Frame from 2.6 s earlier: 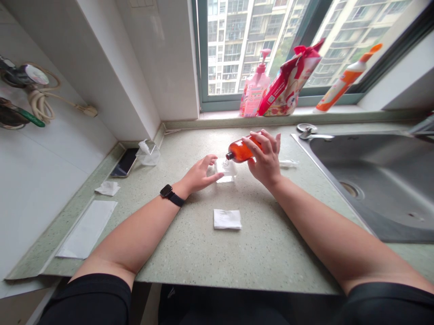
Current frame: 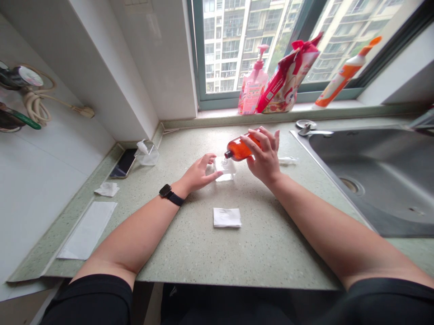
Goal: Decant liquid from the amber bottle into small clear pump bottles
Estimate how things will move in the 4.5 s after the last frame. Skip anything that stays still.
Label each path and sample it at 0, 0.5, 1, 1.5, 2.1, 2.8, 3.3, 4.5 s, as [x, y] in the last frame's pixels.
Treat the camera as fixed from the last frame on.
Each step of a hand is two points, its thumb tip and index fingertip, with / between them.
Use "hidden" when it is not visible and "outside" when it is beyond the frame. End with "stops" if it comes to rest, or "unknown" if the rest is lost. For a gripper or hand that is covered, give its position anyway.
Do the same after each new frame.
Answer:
amber bottle: [243, 147] [243, 147] [243, 147] [243, 147] [243, 148] [242, 149] [243, 147] [252, 136]
left hand: [223, 174]/[218, 159] [223, 174]/[218, 159] [217, 165]/[217, 159] [216, 164]/[215, 156] [223, 177]/[216, 153] stops
right hand: [250, 152]/[239, 136] [250, 152]/[240, 135] [250, 152]/[240, 136] [250, 153]/[239, 136] [251, 153]/[239, 136] [250, 152]/[238, 136] [251, 153]/[237, 137] [244, 150]/[254, 123]

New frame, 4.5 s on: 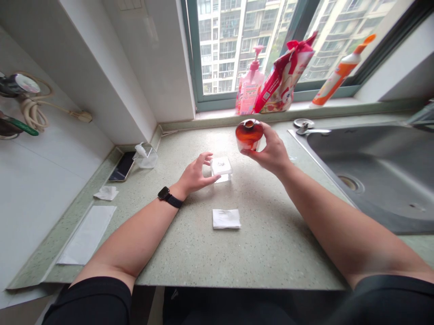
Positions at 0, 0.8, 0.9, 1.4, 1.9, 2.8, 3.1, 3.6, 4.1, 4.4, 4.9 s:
amber bottle: [249, 136] [248, 145] stops
small clear square bottle: [221, 169] [221, 169] [220, 169] [209, 156] [208, 154] [217, 164] [220, 168] [219, 170] [217, 168] [214, 165] [212, 161]
folded white tissue: [226, 218] [226, 218] [226, 218] [226, 218] [226, 220] [240, 148] [229, 158] [223, 165] [223, 161] [224, 161] [227, 162]
left hand: [220, 178]/[214, 156] [220, 179]/[215, 160] [219, 178]/[215, 162] [211, 164]/[200, 150] [212, 163]/[200, 150] [220, 174]/[212, 155] [223, 180]/[219, 158] [223, 181]/[219, 161] [223, 178]/[216, 159] [222, 176]/[213, 157] [220, 171]/[209, 153]
right hand: [242, 151]/[252, 124] [242, 155]/[249, 140] [241, 156]/[249, 141] [266, 126]/[259, 128] [227, 221]/[224, 208] [244, 148]/[241, 148] [235, 157]/[228, 158] [234, 167]/[220, 170] [232, 165]/[219, 163] [231, 165]/[220, 165] [228, 167]/[223, 165]

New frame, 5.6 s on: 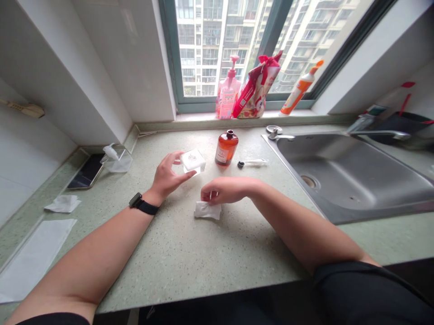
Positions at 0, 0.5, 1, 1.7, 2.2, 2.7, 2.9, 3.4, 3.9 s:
small clear square bottle: [193, 162] [198, 168] [201, 174] [203, 174] [203, 176] stops
white pump head with tube: [256, 162] [256, 162] [257, 163] [228, 160] [216, 165] [204, 167] [200, 166] stops
left hand: [196, 172]/[185, 155] [199, 178]/[191, 160] [201, 183]/[195, 164] [201, 186]/[197, 165] stops
right hand: [210, 205]/[206, 206] [248, 156]/[251, 158] [263, 167]/[257, 161] [240, 161]/[240, 158] [228, 166]/[227, 163] [206, 170]/[207, 167] [203, 170]/[202, 157] [202, 169]/[200, 154] [204, 169]/[199, 157]

